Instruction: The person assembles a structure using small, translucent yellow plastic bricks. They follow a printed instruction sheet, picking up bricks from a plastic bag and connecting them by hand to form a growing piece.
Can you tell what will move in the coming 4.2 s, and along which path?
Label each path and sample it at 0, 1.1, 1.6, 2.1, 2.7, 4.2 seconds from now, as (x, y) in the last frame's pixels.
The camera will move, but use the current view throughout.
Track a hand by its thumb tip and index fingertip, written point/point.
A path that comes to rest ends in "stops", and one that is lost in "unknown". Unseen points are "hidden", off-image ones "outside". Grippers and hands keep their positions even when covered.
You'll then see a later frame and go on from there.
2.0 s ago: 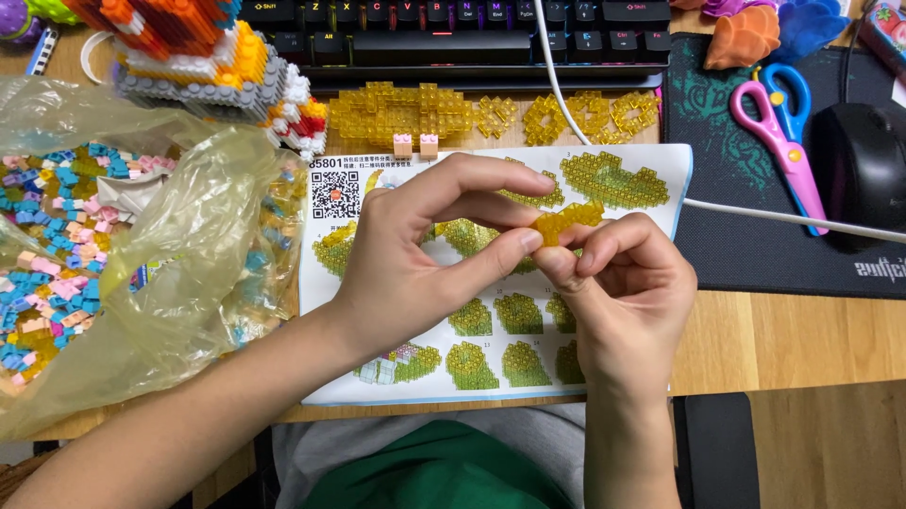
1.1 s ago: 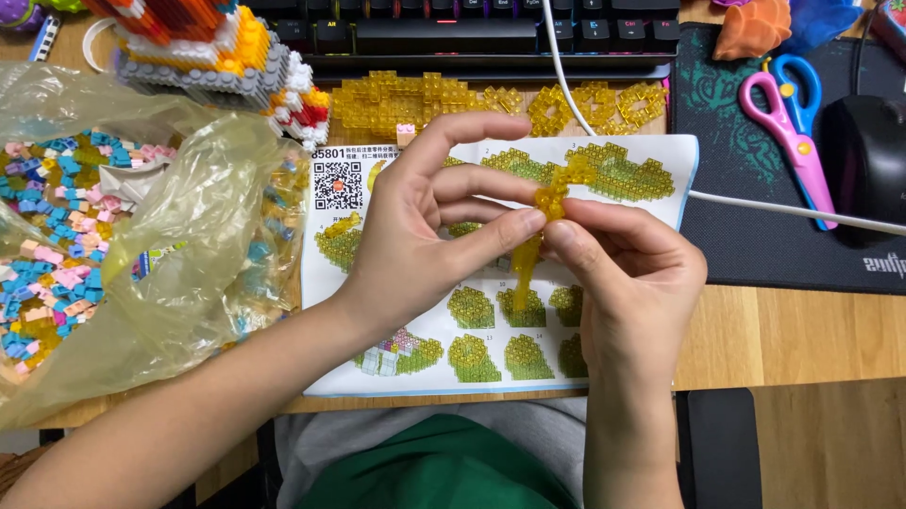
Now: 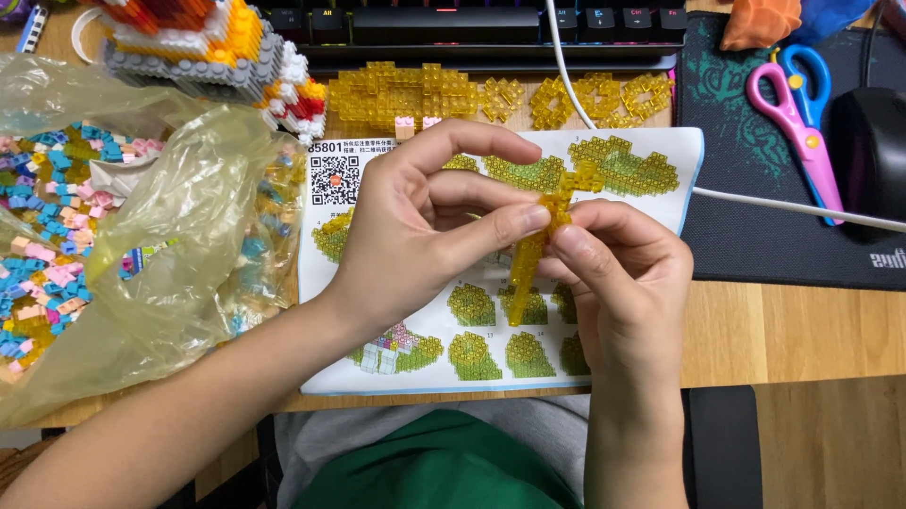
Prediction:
left hand: (544, 218)/(531, 161) (541, 217)/(535, 166) (538, 214)/(535, 167) (542, 217)/(528, 178) (534, 214)/(531, 171) (540, 220)/(526, 191)

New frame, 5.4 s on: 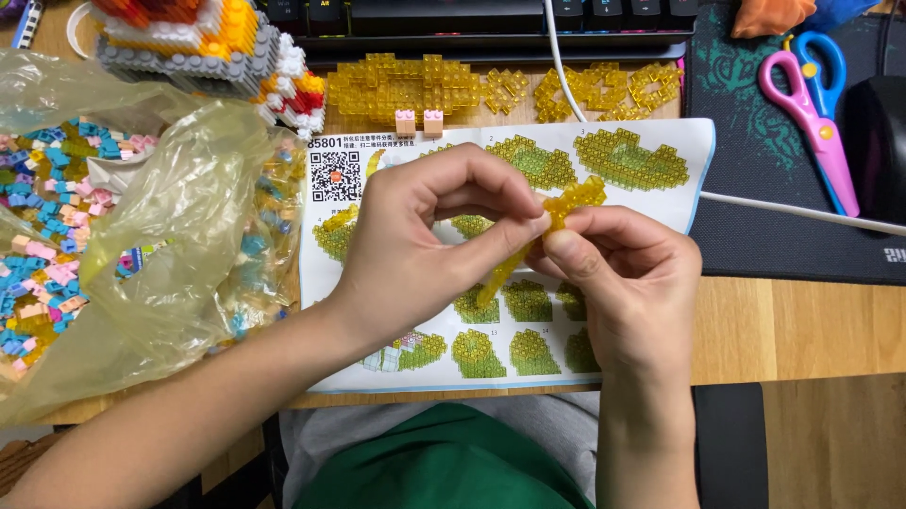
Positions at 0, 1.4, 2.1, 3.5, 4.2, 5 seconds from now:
long translucent yellow brick assembly: (527, 243) (526, 266) (548, 265) (552, 265) stops
small translucent yellow brick piece: (555, 219) (546, 267) (557, 267) (561, 267) stops
left hand: (546, 225)/(532, 214) (539, 289)/(532, 254) (532, 248)/(532, 262) (550, 250)/(535, 266) (545, 240)/(521, 274) (533, 237)/(516, 281)
right hand: (555, 237)/(564, 229) (545, 293)/(560, 252) (551, 285)/(564, 257) stops

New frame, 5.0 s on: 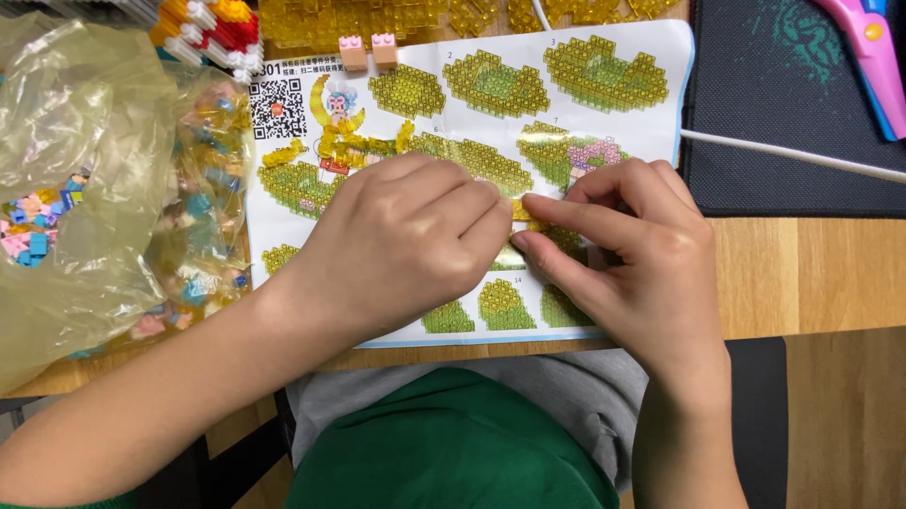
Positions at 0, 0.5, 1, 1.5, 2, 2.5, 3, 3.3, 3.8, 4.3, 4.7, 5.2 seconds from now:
long translucent yellow brick assembly: (517, 211) (516, 210) (477, 202) (462, 203) (508, 208) (487, 206) (494, 208) (468, 201) (463, 253) (491, 250) (500, 247) (504, 248)
small translucent yellow brick piece: (524, 212) (523, 211) (528, 215) (529, 218) (517, 211) (514, 211) (502, 215) (491, 235) (505, 238) (517, 230) (518, 227) (519, 223)
left hand: (483, 176)/(467, 228) (506, 180)/(471, 222) (495, 204)/(496, 220) (518, 227)/(510, 209) (498, 204)/(483, 211) (488, 202)/(484, 200) (501, 213)/(480, 208) (484, 246)/(481, 182) (443, 263)/(495, 181) (476, 270)/(496, 203) (491, 273)/(504, 194) (508, 277)/(489, 206)
right hand: (522, 231)/(532, 202) (523, 230)/(532, 198) (527, 228)/(531, 202) (530, 230)/(531, 206) (518, 230)/(531, 199) (516, 246)/(524, 193) (518, 222)/(520, 195) (510, 253)/(524, 248) (512, 240)/(524, 224) (525, 232)/(541, 222) (528, 231)/(540, 223) (531, 226)/(537, 220)

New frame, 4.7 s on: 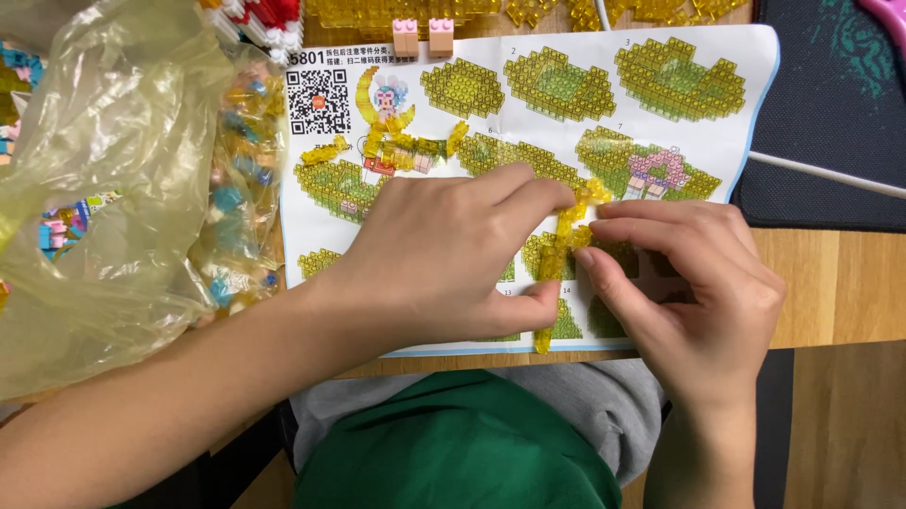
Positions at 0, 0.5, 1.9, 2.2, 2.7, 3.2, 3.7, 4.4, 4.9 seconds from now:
long translucent yellow brick assembly: (556, 256) (558, 256) (555, 262) (556, 261) (557, 262) (563, 261) (558, 264) (559, 243) (575, 253)
small translucent yellow brick piece: (580, 236) (579, 232) (577, 234) (578, 232) (578, 232) (576, 231) (569, 239) (584, 221) (605, 223)
left hand: (547, 283)/(561, 201) (560, 286)/(544, 213) (554, 274)/(543, 217) (558, 275)/(543, 220) (563, 278)/(548, 216) (567, 294)/(547, 222) (564, 292)/(543, 229) (559, 273)/(565, 201) (582, 262)/(586, 190)
right hand: (586, 241)/(600, 232) (587, 234)/(596, 229) (592, 236)/(599, 227) (599, 230)/(602, 229) (601, 229)/(600, 227) (598, 230)/(607, 265) (593, 244)/(593, 253) (582, 237)/(606, 213) (614, 238)/(633, 212)

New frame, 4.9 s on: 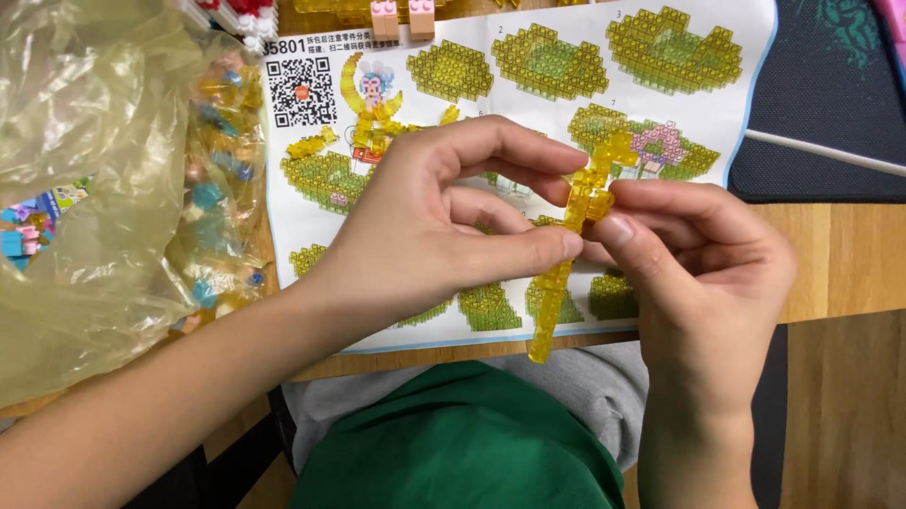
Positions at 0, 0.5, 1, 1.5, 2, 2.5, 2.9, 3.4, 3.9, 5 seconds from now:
long translucent yellow brick assembly: (569, 238) (570, 238) (569, 238) (568, 234) (567, 231) (565, 231) (567, 234) (582, 223) (554, 232) (510, 213)
small translucent yellow brick piece: (599, 205) (597, 208) (600, 208) (600, 206) (599, 209) (590, 218) (588, 223) (584, 229) (609, 218) (562, 200)
left hand: (576, 245)/(578, 171) (577, 247)/(580, 173) (578, 251)/(594, 173) (575, 251)/(595, 172) (573, 248)/(601, 173) (575, 233)/(595, 165) (581, 233)/(590, 179) (574, 231)/(601, 188) (569, 200)/(581, 155) (527, 189)/(557, 147)
right hand: (608, 221)/(627, 193) (607, 228)/(630, 200) (611, 225)/(629, 200) (609, 225)/(628, 201) (605, 229)/(629, 208) (586, 236)/(621, 227) (585, 244)/(622, 248) (579, 254)/(612, 251) (626, 240)/(634, 214) (583, 201)/(577, 178)

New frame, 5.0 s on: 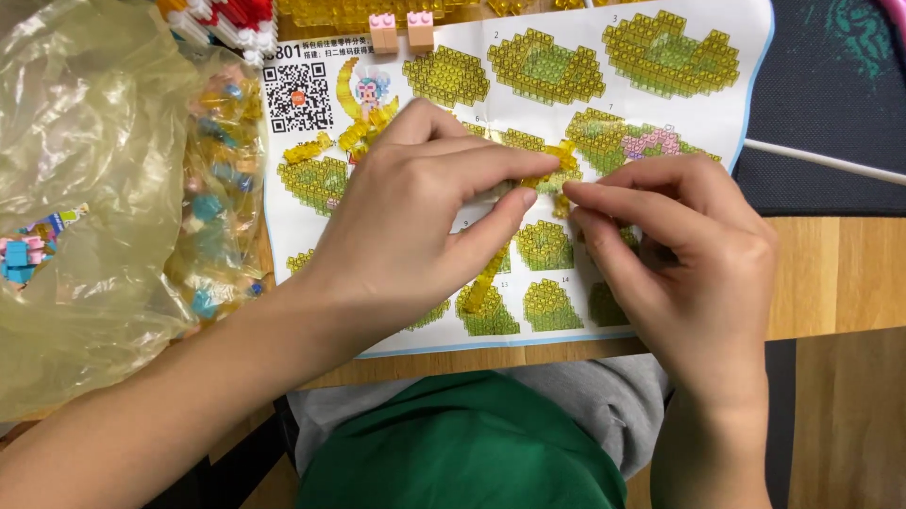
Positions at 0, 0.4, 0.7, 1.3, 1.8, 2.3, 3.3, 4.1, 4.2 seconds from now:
long translucent yellow brick assembly: (510, 221) (506, 211) (507, 218) (535, 229) (538, 234) stops
left hand: (526, 197)/(556, 154) (499, 204)/(536, 158) (515, 208)/(531, 161) (524, 237)/(547, 172) (537, 233)/(547, 179) (539, 234)/(550, 179) (542, 247)/(554, 193) stops
right hand: (583, 207)/(577, 184) (565, 213)/(573, 179) (565, 211)/(579, 186) (562, 208)/(580, 178) (565, 207)/(579, 176) (572, 200)/(576, 181) (576, 224)/(559, 190) (579, 204)/(584, 181) (580, 206)/(583, 187)

